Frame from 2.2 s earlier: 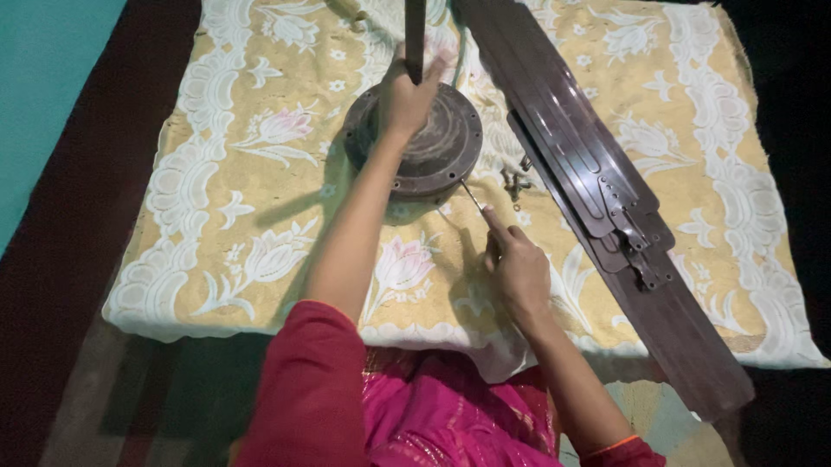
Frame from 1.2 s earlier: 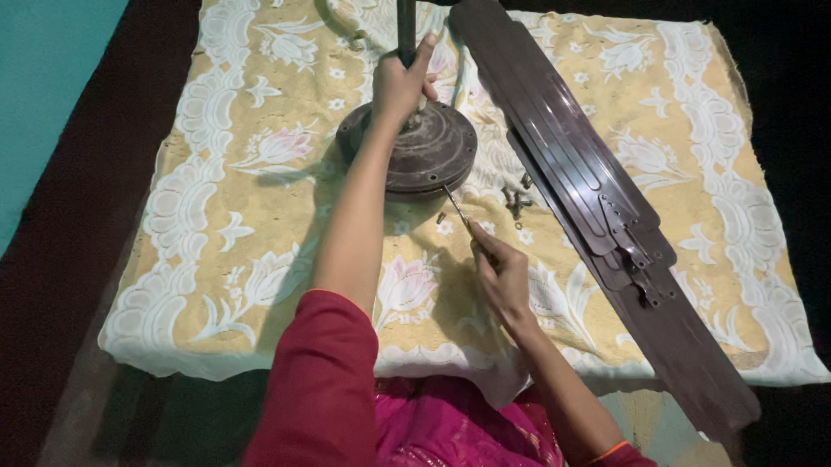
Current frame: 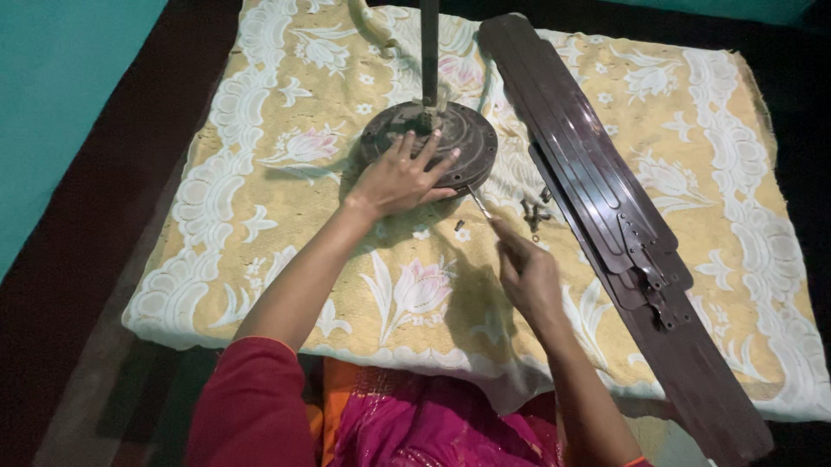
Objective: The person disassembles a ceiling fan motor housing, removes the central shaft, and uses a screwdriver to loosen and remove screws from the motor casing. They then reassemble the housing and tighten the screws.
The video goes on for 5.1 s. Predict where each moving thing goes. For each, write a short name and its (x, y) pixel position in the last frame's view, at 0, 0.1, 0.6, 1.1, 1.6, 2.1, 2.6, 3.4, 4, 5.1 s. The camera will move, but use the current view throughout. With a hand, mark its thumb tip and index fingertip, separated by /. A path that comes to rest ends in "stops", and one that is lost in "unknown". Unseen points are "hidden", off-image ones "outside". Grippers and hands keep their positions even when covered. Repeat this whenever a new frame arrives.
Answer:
fan motor upper housing with shaft: (428, 140) (428, 142) (423, 140) (420, 135) (422, 141) (427, 144) (429, 140) (452, 142) (480, 158) (464, 147)
fan motor bottom cover: hidden hidden hidden hidden hidden hidden hidden (419, 158) (455, 151) (435, 152)
yellow-handled screwdriver: (501, 236) (529, 247) (525, 266) stops
left hand: (453, 196)/(458, 148) (451, 192)/(456, 150) (452, 185)/(457, 149) (445, 193)/(450, 159) (437, 194)/(448, 171) (436, 207)/(371, 147) (425, 198)/(372, 164) (410, 168)/(393, 134) (465, 127)/(444, 83) (449, 112)/(435, 73)
right hand: (499, 244)/(495, 218) (528, 269)/(525, 239) (456, 205)/(468, 173) (465, 210)/(461, 181) (428, 109)/(453, 67) (411, 117)/(429, 111) (427, 92)/(437, 108) (524, 75)/(505, 112) (548, 130)/(521, 153) (454, 142)/(455, 87)

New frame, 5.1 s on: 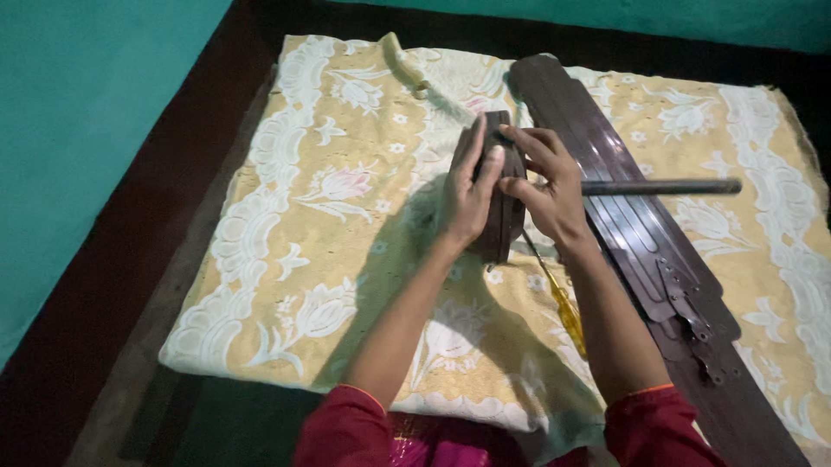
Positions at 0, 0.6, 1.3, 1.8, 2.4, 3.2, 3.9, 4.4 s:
fan motor upper housing with shaft: (514, 185) (554, 187) (567, 193) (559, 194) (558, 195) (524, 201) (514, 195) (520, 193)
fan motor bottom cover: (482, 188) (519, 190) (535, 188) (526, 189) (525, 187) (488, 190) (484, 189) (491, 188)
left hand: (499, 151)/(484, 111) (546, 162)/(538, 118) (575, 155)/(574, 120) (570, 155)/(571, 123) (567, 150)/(569, 117) (509, 161)/(508, 123) (500, 147)/(496, 126) (513, 150)/(507, 127)
right hand: (505, 182)/(507, 127) (554, 184)/(560, 134) (606, 172)/(598, 152) (593, 186)/(584, 163) (600, 186)/(613, 155) (563, 224)/(568, 224) (553, 222)/(563, 222) (566, 213)/(572, 210)

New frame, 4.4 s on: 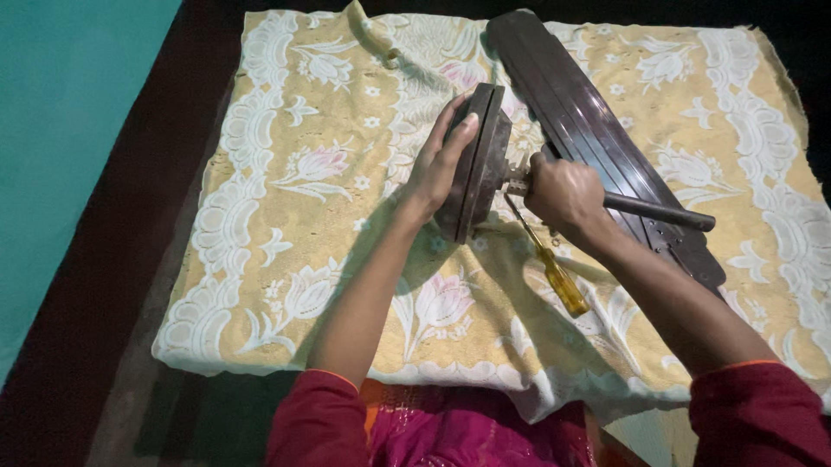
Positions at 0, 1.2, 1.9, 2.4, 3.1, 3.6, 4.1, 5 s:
fan motor upper housing with shaft: (487, 166) (421, 165) (467, 173) (472, 177) (458, 166) (448, 160) (448, 164) (414, 160)
fan motor bottom cover: (457, 163) (401, 213) (464, 233) hidden hidden hidden hidden (419, 216)
yellow-handled screwdriver: (551, 262) (551, 262) (551, 262) (551, 262) (551, 262) (532, 224) (551, 229) (571, 175)
left hand: (469, 122)/(466, 98) (374, 155)/(390, 152) (433, 188)/(444, 194) (416, 174)/(396, 155) (494, 114)/(479, 117) (462, 112)/(455, 106) (463, 117)/(465, 111) (378, 67)/(368, 109)
right hand: (537, 183)/(543, 179) (443, 89)/(453, 112) (466, 108)/(476, 120) (493, 141)/(485, 123) (513, 139)/(509, 129) (515, 229)/(518, 220) (536, 233)/(542, 207) (536, 177)/(512, 150)

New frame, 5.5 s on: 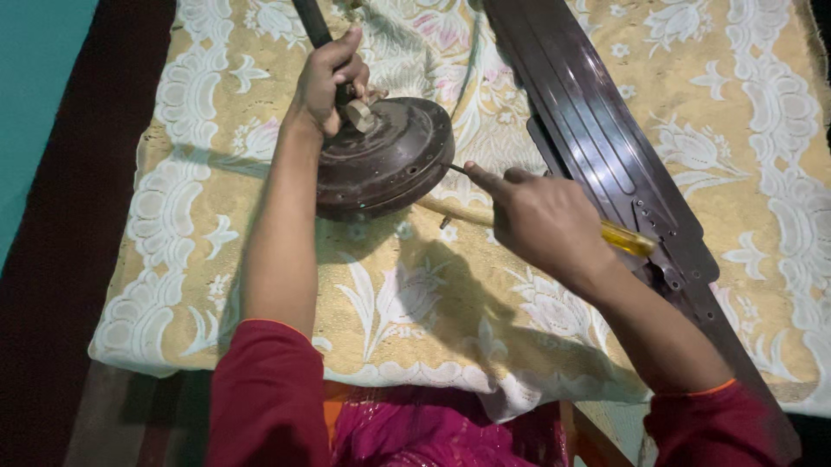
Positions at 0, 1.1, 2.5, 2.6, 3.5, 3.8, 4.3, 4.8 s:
fan motor upper housing with shaft: (377, 149) (378, 156) (384, 147) (382, 147) (403, 176) (403, 168) (404, 158) (391, 169)
yellow-handled screwdriver: (552, 211) (533, 219) (544, 168) (552, 188) (514, 226) stops
left hand: (353, 23)/(336, 76) (392, 80)/(394, 112) (403, 57)/(399, 90) (406, 65)/(401, 84) (338, 152)/(317, 130) (336, 161)/(314, 136) (324, 160)/(311, 138) (288, 173)/(284, 140)
right hand: (506, 205)/(468, 167) (498, 215)/(474, 183) (542, 152)/(535, 126) (525, 169)/(528, 135) (512, 132)/(499, 108) (525, 116)/(502, 94) (521, 99)/(491, 88) (377, 131)/(396, 112)

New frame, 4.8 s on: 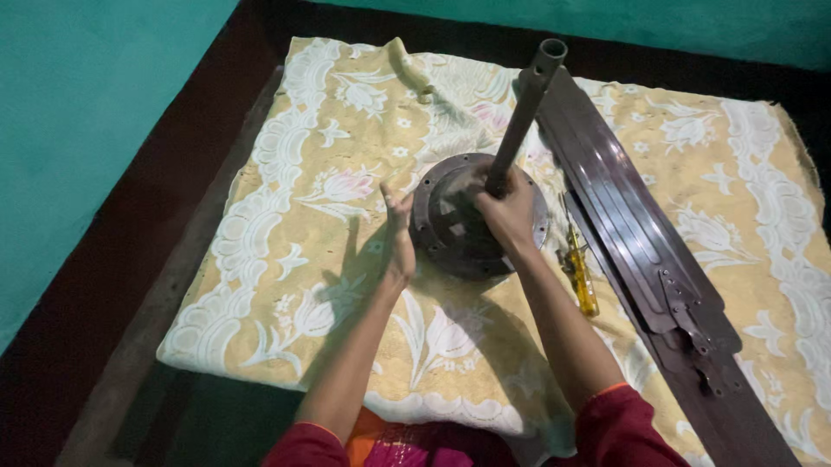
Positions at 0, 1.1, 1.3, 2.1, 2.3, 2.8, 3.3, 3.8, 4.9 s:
fan motor upper housing with shaft: (478, 213) (463, 211) (477, 204) (572, 175) (567, 175) (641, 192) (643, 216) (635, 231) (494, 216)
left hand: (392, 206)/(379, 184) (387, 214)/(416, 188) (383, 210)/(406, 181) (471, 187)/(492, 195) (487, 189)/(528, 193) (500, 181)/(549, 180) (496, 167)/(553, 172) (502, 156)/(557, 160) (402, 192)/(424, 195)
right hand: (473, 180)/(487, 168) (501, 111)/(505, 135) (513, 100)/(519, 124) (726, 172)/(680, 202) (685, 177)/(644, 208) (671, 188)/(637, 225) (686, 208)/(650, 244) (715, 214)/(670, 247) (526, 127)/(533, 173)

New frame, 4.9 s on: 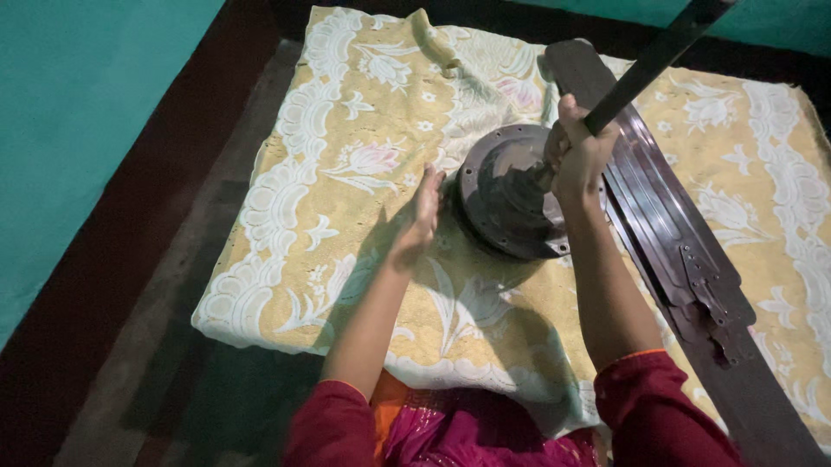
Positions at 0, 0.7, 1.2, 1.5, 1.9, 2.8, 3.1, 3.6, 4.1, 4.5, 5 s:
fan motor upper housing with shaft: (527, 189) (601, 173) (598, 165) (540, 185) (523, 179) (523, 176) (525, 175) (524, 172) (524, 185) (516, 175) (521, 174)
fan motor bottom cover: (487, 240) (487, 240) (487, 240) (487, 240) (487, 240) (487, 240) (487, 240) (470, 208) (513, 248) (507, 237) (502, 234)
left hand: (426, 164)/(444, 169) (437, 177)/(436, 175) (437, 186)/(441, 189) (433, 180)/(444, 189) (446, 183)/(456, 195) (446, 176)/(449, 186) (449, 176)/(450, 190) (477, 203)/(462, 194) (466, 193)/(467, 188) (462, 175)/(451, 168) (453, 200)/(448, 195)
right hand: (567, 99)/(570, 147) (731, 77)/(706, 127) (722, 81)/(691, 125) (595, 107)/(604, 142) (570, 99)/(586, 133) (568, 106)/(579, 143) (565, 108)/(571, 143) (544, 124)/(555, 133) (574, 196)/(587, 161) (560, 222)/(573, 186) (508, 149)/(533, 141)

